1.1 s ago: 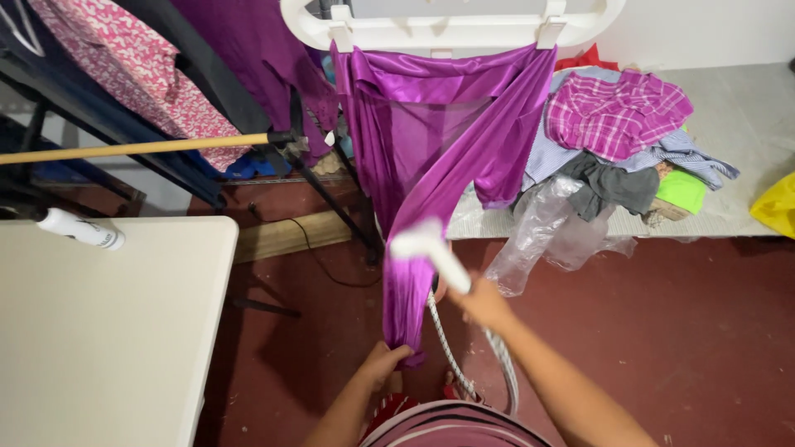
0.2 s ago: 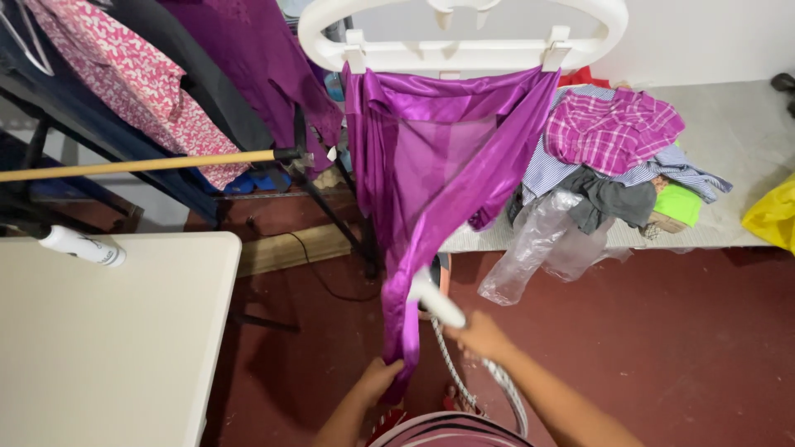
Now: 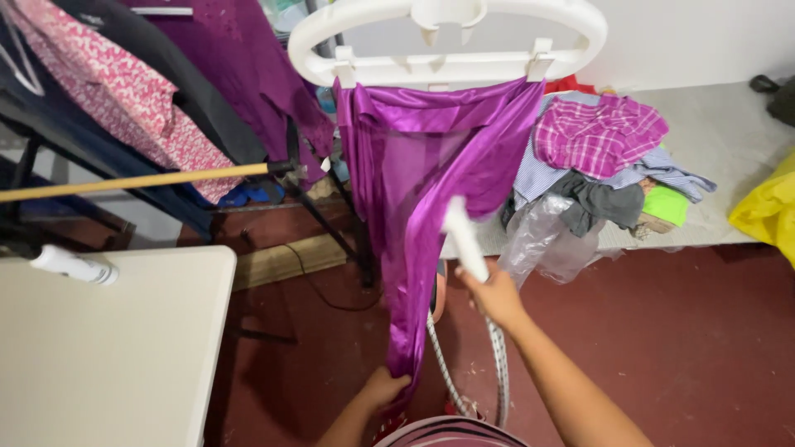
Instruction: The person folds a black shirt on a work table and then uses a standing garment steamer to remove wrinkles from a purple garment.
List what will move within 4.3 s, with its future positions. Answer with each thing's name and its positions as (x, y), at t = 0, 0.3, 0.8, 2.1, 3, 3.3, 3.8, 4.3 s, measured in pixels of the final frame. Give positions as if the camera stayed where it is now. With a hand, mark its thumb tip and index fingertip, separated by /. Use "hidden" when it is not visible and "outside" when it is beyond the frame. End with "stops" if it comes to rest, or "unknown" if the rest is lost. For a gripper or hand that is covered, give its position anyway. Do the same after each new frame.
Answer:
purple satin garment: (425, 180) (427, 193) (411, 180) (411, 180) (411, 180) (413, 190) (417, 202) (431, 201)
white garment steamer head with hose: (461, 228) (516, 204) (544, 143) outside (481, 11) stops
left hand: (408, 377)/(406, 377) (407, 347)/(397, 335) (371, 137)/(376, 117) (390, 74)/outside (372, 100)/(329, 66) (375, 117)/(339, 100) (374, 151)/(378, 148) (371, 161)/(382, 163)
right hand: (457, 277)/(462, 273) (507, 260)/(510, 262) (513, 218)/(517, 217) outside (370, 99)/(373, 62) (347, 80)/(360, 50) (353, 85)/(365, 44) (551, 91)/(549, 65)

